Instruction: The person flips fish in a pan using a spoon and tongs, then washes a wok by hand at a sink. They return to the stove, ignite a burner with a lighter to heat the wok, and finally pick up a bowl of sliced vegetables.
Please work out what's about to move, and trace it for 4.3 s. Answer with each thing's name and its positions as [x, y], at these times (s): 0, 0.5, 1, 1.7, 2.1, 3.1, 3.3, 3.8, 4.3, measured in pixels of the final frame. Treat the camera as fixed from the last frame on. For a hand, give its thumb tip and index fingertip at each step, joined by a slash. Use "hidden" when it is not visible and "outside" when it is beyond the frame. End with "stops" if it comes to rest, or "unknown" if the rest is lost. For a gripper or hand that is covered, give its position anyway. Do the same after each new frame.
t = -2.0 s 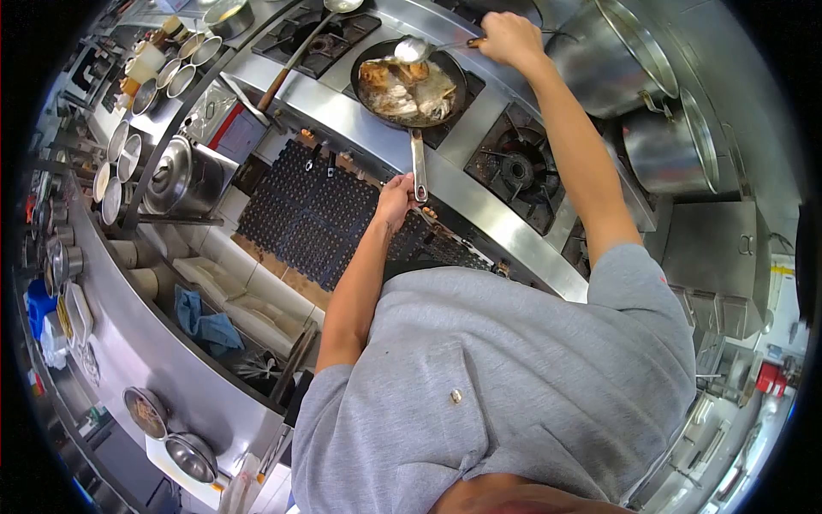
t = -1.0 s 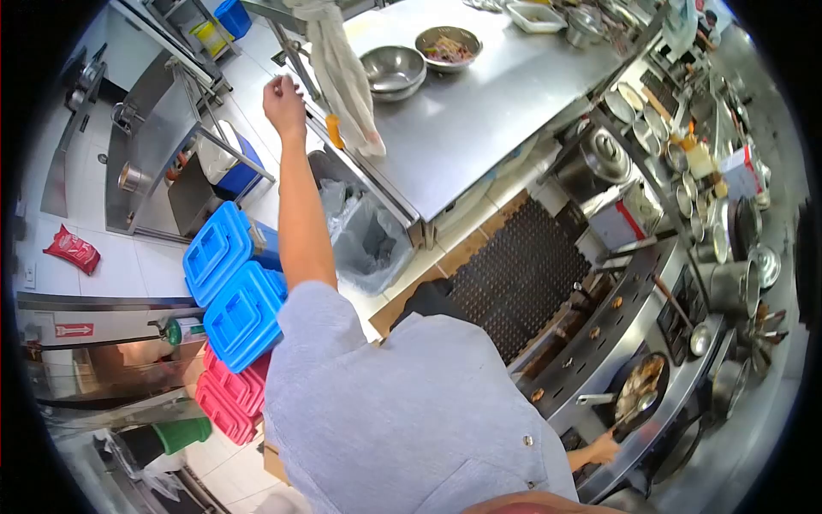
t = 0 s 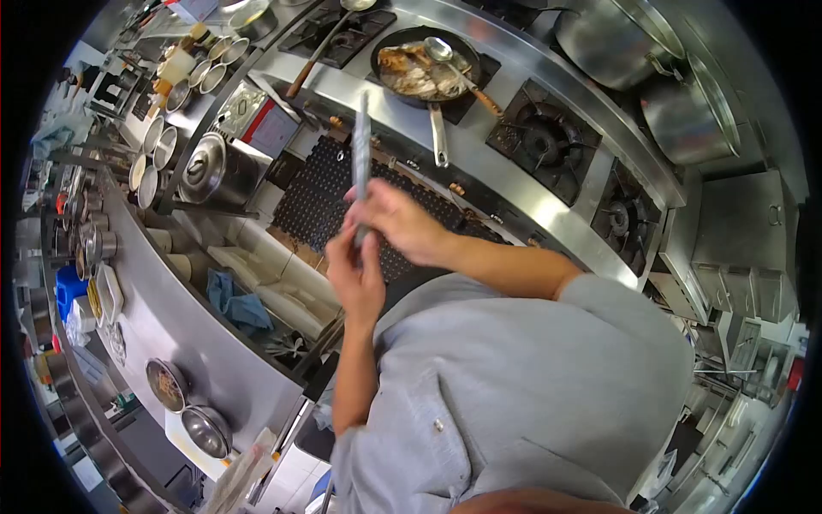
long metal spoon with wooden handle: [462, 77] [466, 64] [476, 51] [466, 57] [470, 54] [465, 31] [453, 33] [457, 32] [469, 27]
metal tongs: [361, 161] [385, 74] [399, 42] [392, 43] [397, 43] [380, 47] [374, 52] [376, 61] [380, 56]
left hand: [369, 238]/[356, 229] [374, 91]/[361, 92] [382, 49]/[379, 46] [378, 47]/[373, 50] [379, 47]/[374, 48] [368, 49]/[361, 49] [365, 58]/[358, 58] [365, 73]/[361, 74] [367, 65]/[363, 68]
right hand: [356, 211]/[350, 201] [486, 100]/[496, 98] [505, 95]/[505, 80] [501, 101]/[493, 80] [504, 97]/[498, 76] [495, 64]/[488, 46] [484, 57]/[474, 42] [487, 52]/[482, 44] [505, 45]/[495, 35]

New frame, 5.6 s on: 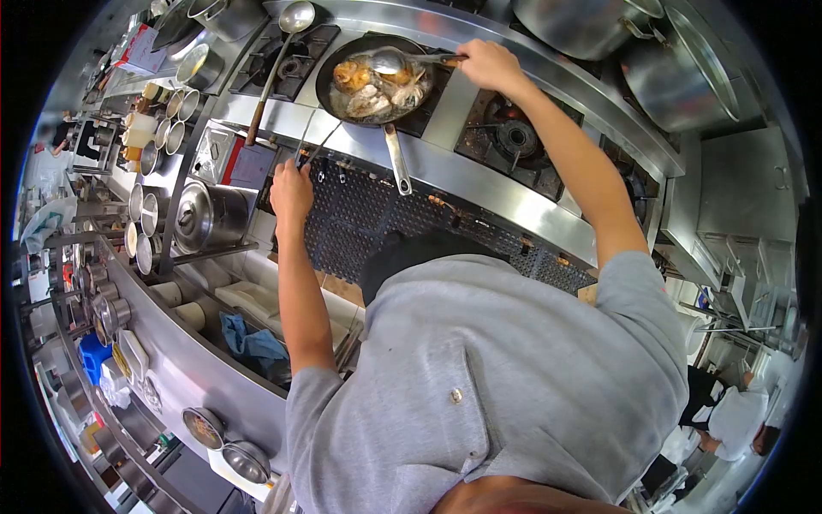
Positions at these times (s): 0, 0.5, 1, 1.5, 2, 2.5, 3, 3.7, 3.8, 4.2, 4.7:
long metal spoon with wooden handle: [421, 59] [421, 75] [424, 89] [437, 96] [421, 74] [424, 82] [380, 83] [417, 60] [433, 59] [418, 50] [430, 52]
metal tongs: [315, 139] [324, 159] [297, 204] [304, 206] [309, 197] [301, 219] [297, 232] [304, 197] [311, 179] [311, 194] [309, 193]
left hand: [306, 164]/[294, 165] [316, 190]/[302, 185] [293, 236]/[281, 230] [302, 236]/[286, 229] [305, 230]/[292, 222] [301, 253]/[290, 246] [300, 262]/[288, 257] [302, 228]/[289, 222] [306, 213]/[293, 206] [311, 227]/[298, 220] [308, 226]/[295, 219]
right hand: [463, 63]/[464, 62] [453, 65]/[454, 62] [464, 78]/[476, 75] [483, 91]/[496, 85] [470, 84]/[474, 77] [477, 98]/[479, 89] [425, 76]/[425, 72] [461, 50]/[459, 41] [449, 23]/[450, 15] [380, 22]/[379, 16] [379, 21]/[381, 13]

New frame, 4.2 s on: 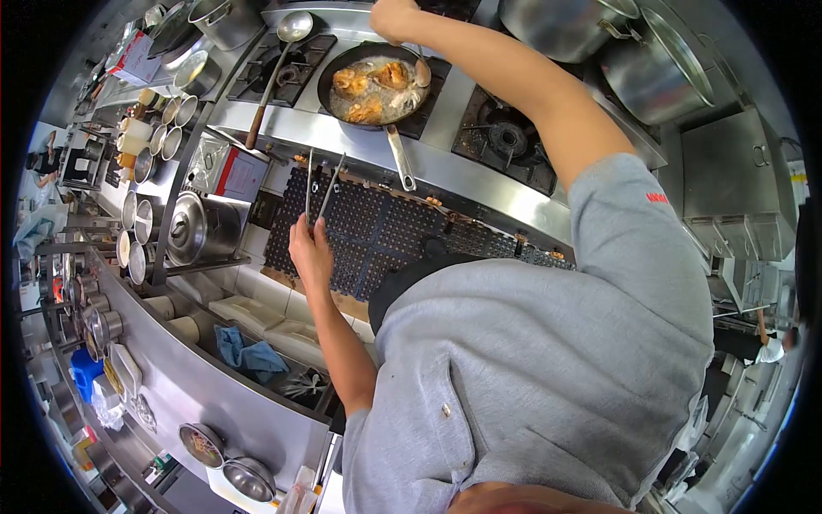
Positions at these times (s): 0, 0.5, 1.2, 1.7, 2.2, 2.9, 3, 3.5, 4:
long metal spoon with wooden handle: [419, 54] [431, 56] [449, 59] [454, 51] [457, 50] [490, 48] [496, 49] [478, 50] [457, 71]
metal tongs: [320, 188] [319, 186] [340, 134] [401, 105] [404, 86] [395, 88] [391, 90] [361, 100] [379, 93]
fried fish piece: [406, 99] [406, 99] [406, 99] [406, 99] [414, 97] [425, 93] [422, 92] [406, 95] [404, 90]
left hand: [320, 220]/[306, 214] [318, 218]/[303, 213] [331, 163]/[317, 155] [395, 104]/[379, 107] [407, 99]/[398, 99] [383, 89]/[377, 99] [375, 96]/[371, 104] [349, 101]/[337, 111] [371, 95]/[358, 92]
right hand: [385, 27]/[383, 22] [380, 28]/[382, 20] [481, 25]/[486, 17] [475, 21]/[476, 13] [477, 21]/[475, 13] [524, 35]/[531, 24] [529, 41]/[537, 31] [509, 40]/[516, 33] [474, 48]/[469, 42]

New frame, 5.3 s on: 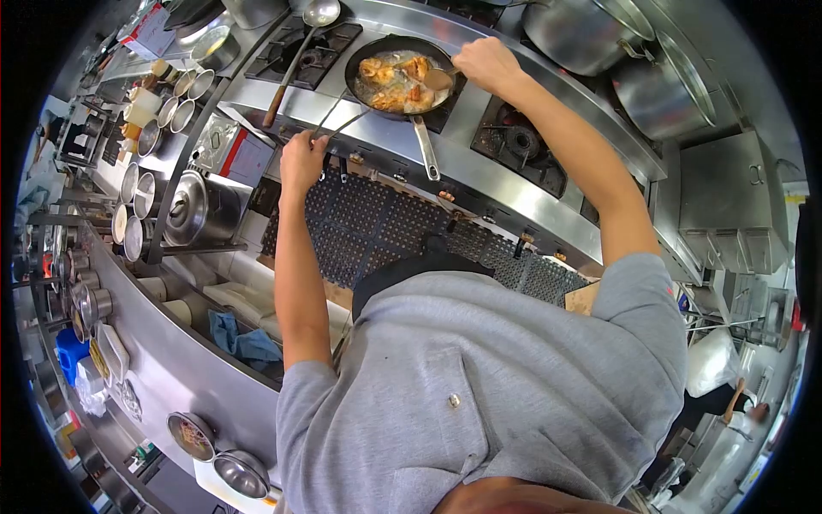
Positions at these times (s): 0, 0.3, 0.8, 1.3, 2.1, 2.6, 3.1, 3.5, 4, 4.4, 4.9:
long metal spoon with wooden handle: [450, 73] [455, 76] [481, 118] [325, 165] [278, 274] [418, 140] [536, 127] [530, 120] stops
metal tongs: [333, 123] [329, 135] [341, 144] hidden hidden hidden hidden hidden hidden hidden hidden
left hand: [326, 136]/[312, 134] [323, 150]/[313, 147] [336, 167]/[334, 166] [370, 465]/[374, 457] outside [235, 495]/[226, 499] [217, 380]/[209, 374] [211, 379]/[210, 345] outside outside [123, 475]/[142, 469]
right hand: [469, 64]/[472, 67] [493, 83]/[493, 80] [502, 145]/[504, 157] [372, 170]/[386, 175] [318, 284]/[327, 284] [430, 206]/[437, 212] [526, 151]/[537, 159] [521, 152]/[535, 156] [465, 227]/[467, 216] [421, 262]/[418, 249] [342, 241]/[338, 232]

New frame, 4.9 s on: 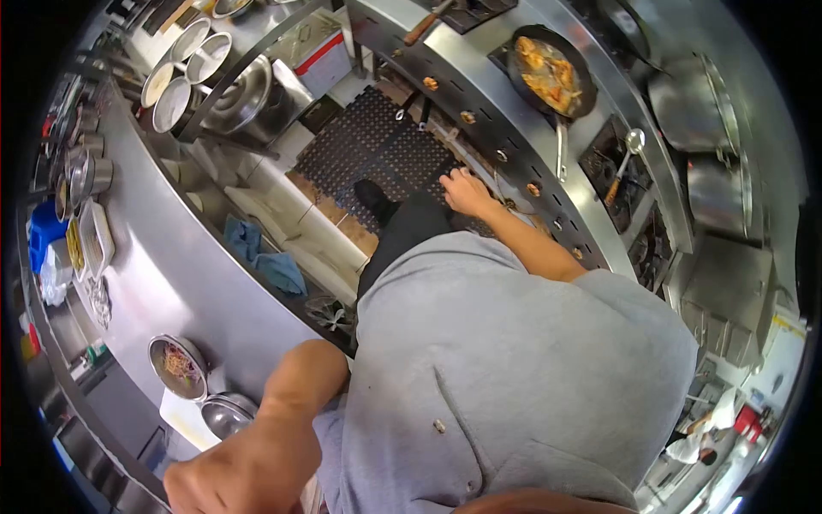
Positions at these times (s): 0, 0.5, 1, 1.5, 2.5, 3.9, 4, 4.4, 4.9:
large metal wok with black handle: hidden hidden hidden hidden [512, 198] [504, 310] [529, 330] [672, 418] [659, 458]
left hand: outside [148, 254]/[183, 218] [414, 240]/[409, 240] [463, 311]/[441, 300] [487, 332]/[485, 332] [475, 368]/[474, 369] [472, 377]/[471, 380] [458, 355]/[450, 360] [561, 348]/[550, 351]
right hand: [449, 195]/[447, 184] [407, 176]/[415, 173] [472, 260]/[480, 259] [529, 319]/[534, 318] [504, 256]/[503, 253] [522, 291]/[521, 285] [565, 303]/[568, 297] [658, 410]/[661, 408] [641, 439]/[640, 443]

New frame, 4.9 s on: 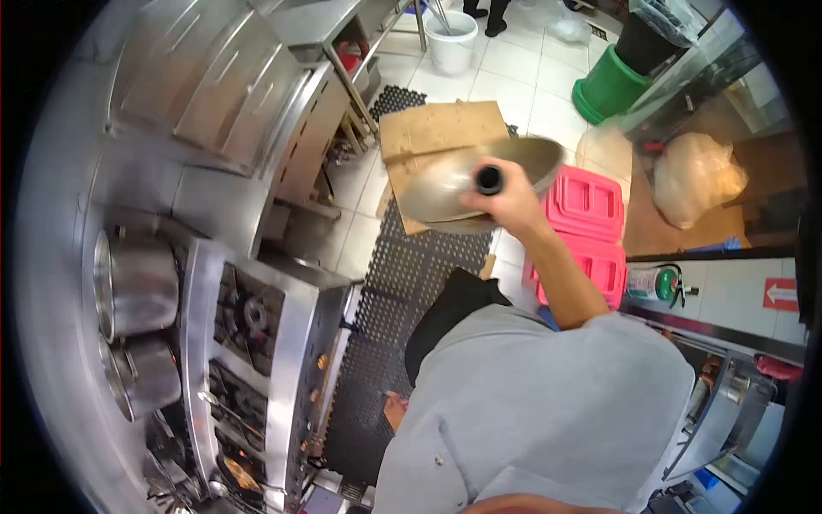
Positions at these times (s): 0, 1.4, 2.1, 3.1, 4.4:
large metal wok with black handle: [475, 184] outside outside outside outside
left hand: [393, 393]/[402, 401] outside outside outside outside
right hand: [466, 197]/[480, 188] outside outside outside outside

